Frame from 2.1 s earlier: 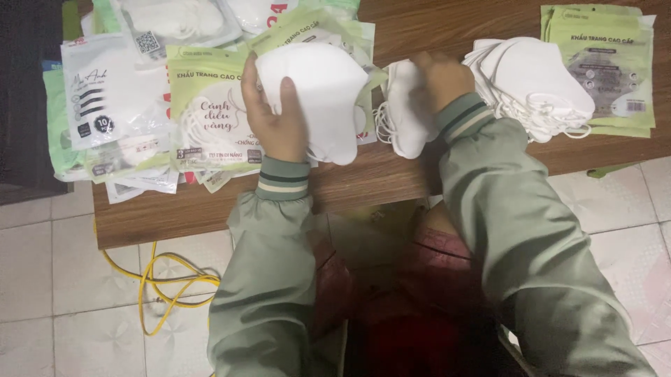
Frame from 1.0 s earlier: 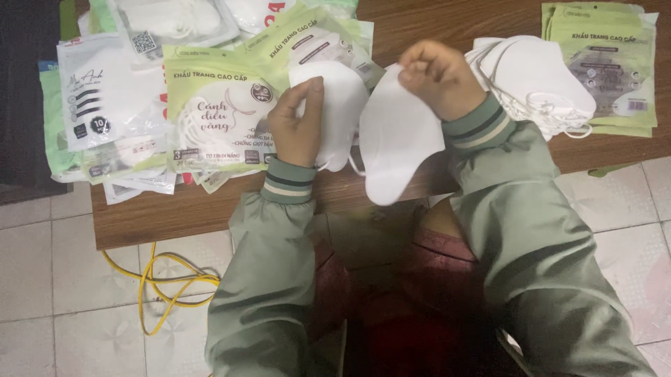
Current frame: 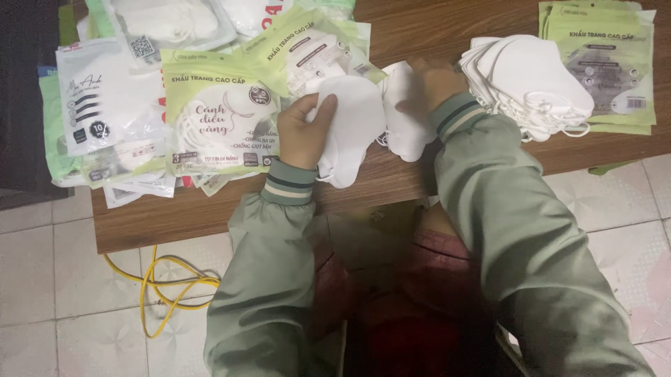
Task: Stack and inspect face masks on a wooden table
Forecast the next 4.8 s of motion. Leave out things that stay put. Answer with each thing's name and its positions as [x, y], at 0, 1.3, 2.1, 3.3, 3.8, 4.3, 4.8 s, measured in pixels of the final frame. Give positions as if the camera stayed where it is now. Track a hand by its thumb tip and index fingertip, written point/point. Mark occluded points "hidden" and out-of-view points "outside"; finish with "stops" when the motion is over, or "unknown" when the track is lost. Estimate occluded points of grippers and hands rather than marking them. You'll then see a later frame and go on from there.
white folded face mask: [410, 110] [405, 117] [409, 103] [369, 143] [354, 130] stops
right hand: [404, 107]/[414, 60] [407, 99]/[412, 75] [428, 55]/[432, 46] [362, 103]/[363, 96] [379, 80]/[380, 75] [395, 111]/[406, 59] [394, 109]/[406, 67]

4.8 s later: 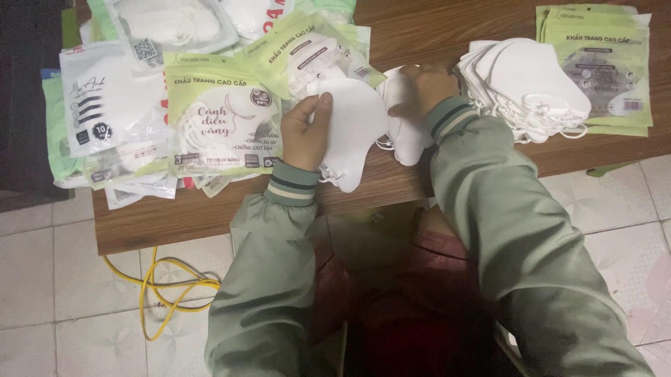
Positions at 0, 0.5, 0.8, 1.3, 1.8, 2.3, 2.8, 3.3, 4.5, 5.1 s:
stack of white face masks: [348, 130] [348, 131] [347, 131] [345, 130] [345, 130] [346, 130] [343, 127] [331, 120] [343, 138] [347, 133]
white folded face mask: [351, 129] [351, 130] [351, 130] [348, 129] [348, 129] [349, 129] [345, 126] [333, 120] hidden hidden
white folded face mask: [409, 117] [409, 117] [409, 119] [409, 123] [409, 126] [409, 125] [407, 130] [394, 142] [365, 136] [351, 130]
left hand: [327, 99]/[332, 99] [328, 100]/[333, 101] [328, 100]/[332, 99] [326, 99]/[331, 98] [327, 99]/[331, 98] [327, 99]/[331, 97] [325, 98]/[325, 96] [313, 97]/[313, 96] [341, 106]/[343, 103] [335, 106]/[332, 100]
right hand: [394, 112]/[406, 70] [394, 114]/[409, 70] [394, 117]/[409, 72] [408, 93]/[408, 77] [409, 96]/[407, 79] [408, 109]/[411, 87] [403, 97]/[405, 87] [388, 92]/[385, 83] [376, 94]/[375, 92] [397, 118]/[406, 73]

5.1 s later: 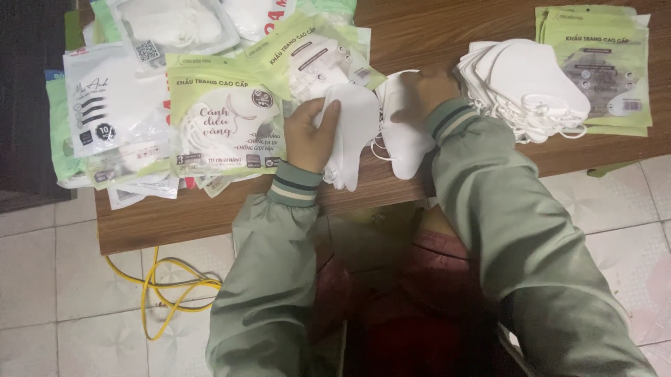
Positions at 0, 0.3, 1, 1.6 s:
right hand: [396, 118]/[406, 74] [397, 119]/[410, 77] [400, 110]/[408, 93] [417, 96]/[423, 79]

